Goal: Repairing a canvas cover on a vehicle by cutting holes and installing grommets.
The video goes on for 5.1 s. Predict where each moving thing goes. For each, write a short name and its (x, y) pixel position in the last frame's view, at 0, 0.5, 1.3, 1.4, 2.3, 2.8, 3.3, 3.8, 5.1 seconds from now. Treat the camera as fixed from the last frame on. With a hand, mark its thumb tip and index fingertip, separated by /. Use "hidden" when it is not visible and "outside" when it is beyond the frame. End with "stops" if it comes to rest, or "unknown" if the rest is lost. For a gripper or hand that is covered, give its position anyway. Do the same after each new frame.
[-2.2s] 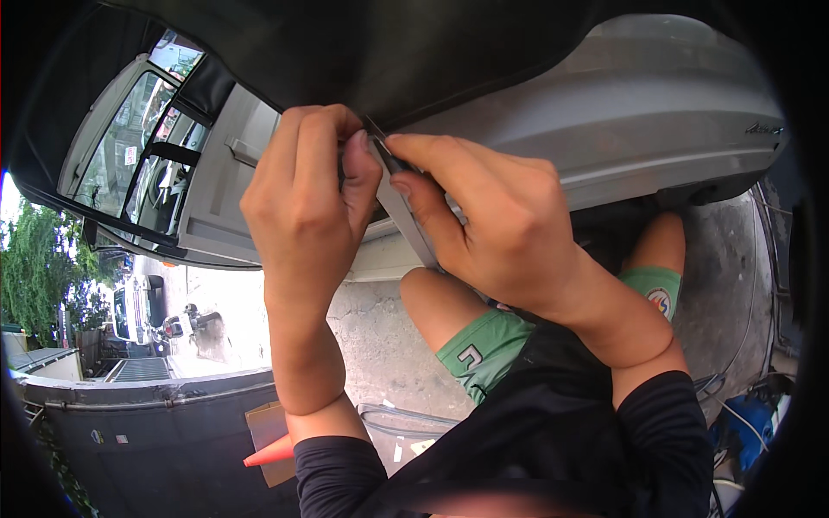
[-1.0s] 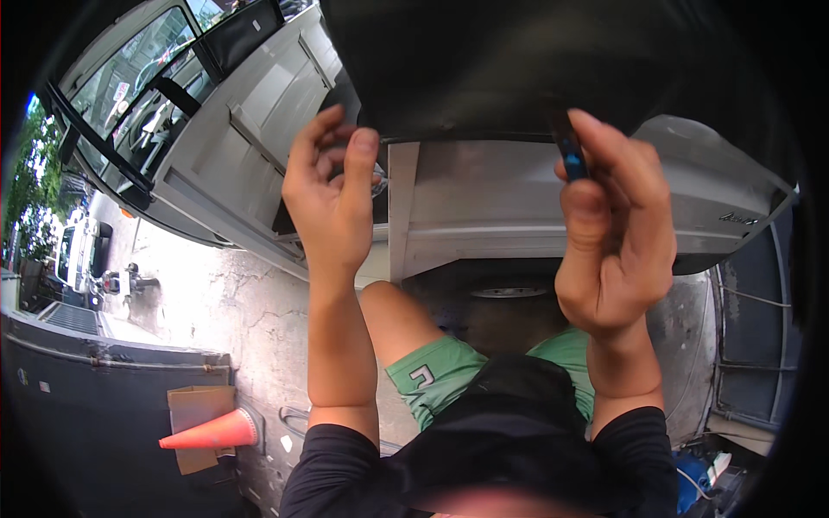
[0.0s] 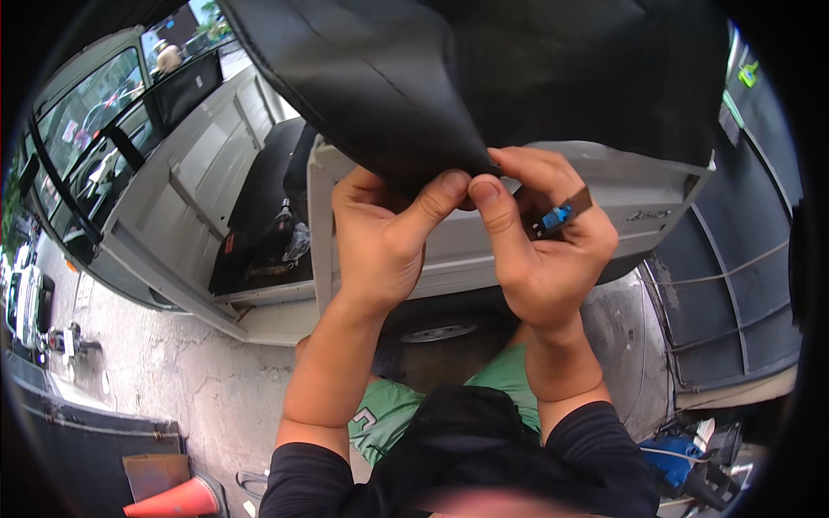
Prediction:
blue utility knife: (553, 219) (626, 184) (521, 111) (520, 121) (453, 114) (452, 111) (445, 108) (438, 105) (483, 95)
black canvas cover: (492, 71) (628, 74) (517, 59) (517, 63) (503, 73) (497, 73) (498, 69) (502, 66) (524, 60)
left hand: (457, 182)/(444, 145) (532, 106)/(573, 87) (434, 127)/(433, 114) (430, 125)/(429, 112) (416, 106)/(415, 97) (415, 105)/(414, 98) (414, 103)/(415, 99) (417, 104)/(416, 104) (414, 120)/(405, 110)
right hand: (475, 176)/(494, 154) (567, 133)/(580, 128) (507, 120)/(490, 128) (520, 116)/(496, 126) (480, 147)/(473, 120) (500, 155)/(479, 112) (487, 146)/(468, 105) (476, 145)/(476, 129) (455, 127)/(458, 98)

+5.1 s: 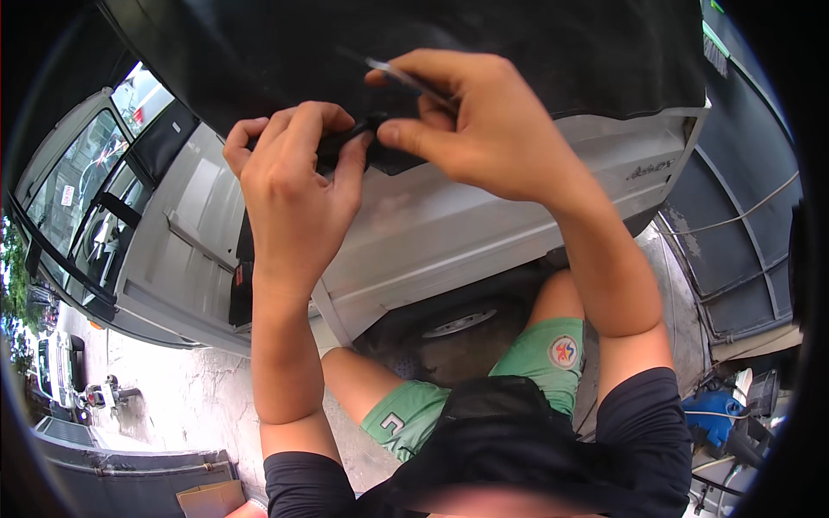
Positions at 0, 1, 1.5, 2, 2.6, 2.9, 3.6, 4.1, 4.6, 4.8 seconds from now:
blue utility knife: (421, 88) (419, 164) (413, 176) (413, 189) (375, 184) (379, 185) (367, 157) (432, 133) (441, 190) (475, 157)
black canvas cover: (453, 36) (378, 95) (376, 102) (385, 101) (388, 80) (388, 81) (353, 76) (390, 55) (403, 75) (418, 68)
left hand: (358, 134)/(343, 128) (285, 213)/(247, 175) (308, 227)/(318, 197) (340, 224)/(270, 192) (326, 234)/(268, 194) (325, 209)/(308, 193) (317, 192)/(298, 169) (356, 187)/(241, 227) (341, 203)/(326, 188) (355, 182)/(328, 160)
right hand: (397, 132)/(397, 98) (365, 205)/(359, 187) (359, 229)/(342, 192) (400, 203)/(399, 184) (359, 190)/(334, 175) (362, 196)/(351, 176) (340, 181)/(321, 150) (383, 141)/(384, 127) (377, 211)/(390, 176) (402, 182)/(409, 172)

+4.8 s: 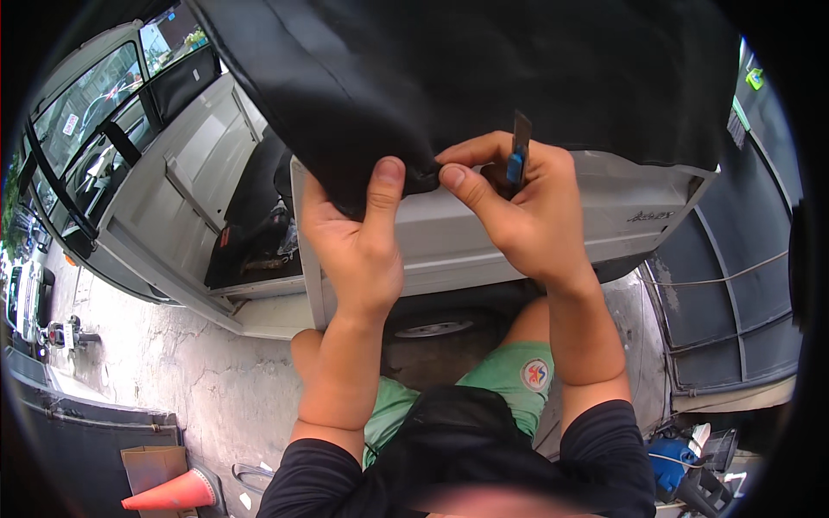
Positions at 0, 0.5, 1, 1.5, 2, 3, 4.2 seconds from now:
blue utility knife: (516, 166) (515, 144) (538, 112) (539, 126) (541, 133) (481, 140) (522, 127)
black canvas cover: (486, 71) (496, 61) (560, 61) (548, 63) (550, 76) (537, 84) (516, 77)
left hand: (397, 159)/(372, 132) (434, 149)/(366, 95) (469, 130)/(466, 93) (453, 104)/(462, 98) (462, 109)/(457, 102) (445, 102)/(437, 103) (428, 132)/(426, 129)
right hand: (443, 171)/(449, 164) (469, 153)/(470, 165) (495, 117)/(489, 129) (492, 122)/(491, 131) (539, 140)/(519, 141) (498, 166)/(489, 126) (472, 154)/(492, 144)

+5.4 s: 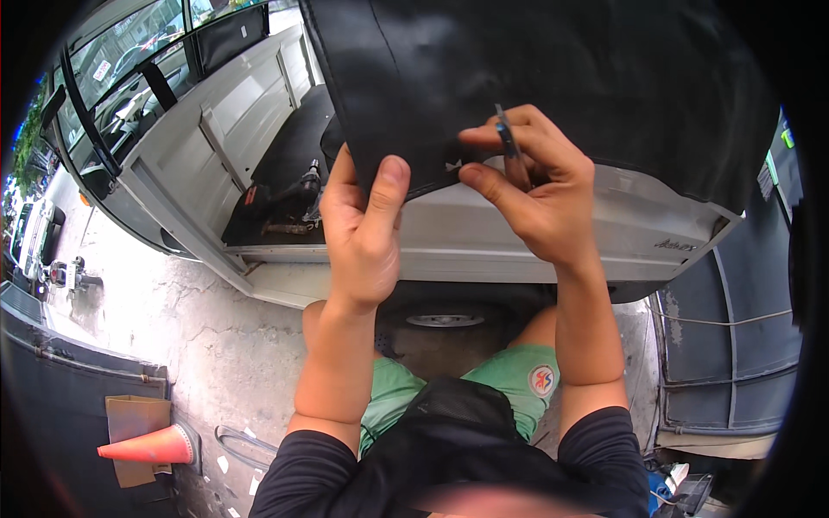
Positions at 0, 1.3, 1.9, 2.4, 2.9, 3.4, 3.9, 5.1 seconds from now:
blue utility knife: (509, 145) (507, 74) (497, 122) (483, 111) (492, 123) (476, 105) (474, 98) (529, 125)
black canvas cover: (531, 78) (563, 45) (567, 61) (555, 65) (555, 65) (550, 65) (551, 67) (557, 62)
left hand: (391, 153)/(396, 122) (450, 113)/(444, 92) (456, 85)/(447, 74) (460, 96)/(456, 83) (465, 99)/(456, 85) (462, 109)/(458, 89) (462, 102)/(456, 87) (447, 103)/(442, 96)
right hand: (463, 172)/(468, 135) (474, 100)/(472, 105) (516, 147)/(494, 91) (518, 148)/(499, 100) (519, 154)/(502, 109) (515, 158)/(499, 108) (511, 150)/(498, 108) (533, 142)/(524, 95)

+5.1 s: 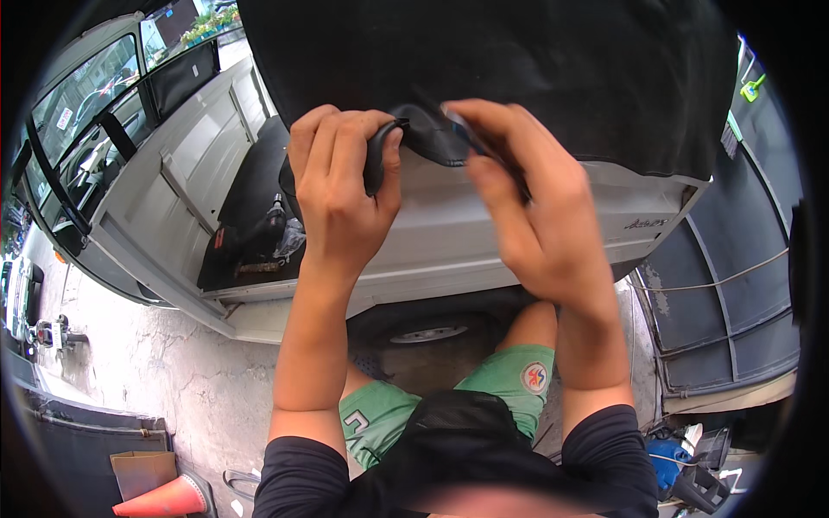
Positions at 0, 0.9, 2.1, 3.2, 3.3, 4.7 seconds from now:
blue utility knife: (474, 139) (423, 342) (317, 249) hidden hidden hidden
black canvas cover: (499, 65) (496, 71) (458, 95) stops
left hand: (392, 128)/(385, 122) (343, 178)/(348, 147) (317, 252)/(313, 246) (285, 260)/(283, 254) (286, 260)/(284, 255) (406, 261)/(398, 245)
right hand: (481, 155)/(465, 109) (409, 365)/(412, 360) (406, 373)/(402, 360) (433, 370)/(434, 360) (434, 370)/(434, 361) (408, 253)/(405, 236)

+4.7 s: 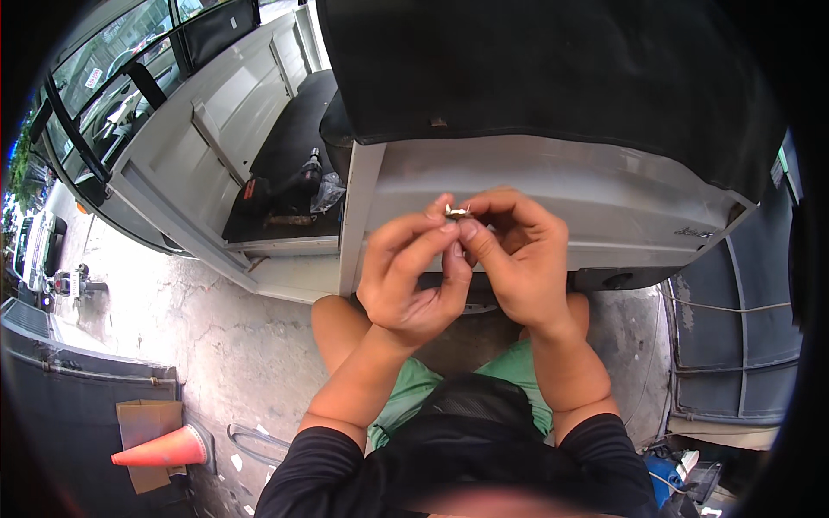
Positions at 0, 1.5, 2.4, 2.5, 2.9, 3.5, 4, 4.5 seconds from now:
black canvas cover: (544, 71) (553, 62) (539, 76) (537, 76) (534, 79) (532, 86) (524, 87) (531, 60)
metal grommet: (457, 212) (431, 130) (441, 134) (442, 135) (446, 148) (453, 126) (440, 133) (438, 140)
left hand: (456, 232)/(453, 214) (403, 132)/(400, 119) (423, 131)/(419, 122) (425, 127)/(426, 123) (434, 135)/(431, 127) (439, 124)/(424, 107) (428, 121)/(420, 114) (420, 122)/(397, 105)
right hand: (461, 224)/(459, 204) (444, 130)/(453, 122) (465, 114)/(446, 144) (469, 115)/(451, 142) (466, 149)/(469, 148) (454, 139)/(462, 131) (468, 177)/(481, 171) (475, 154)/(463, 131)

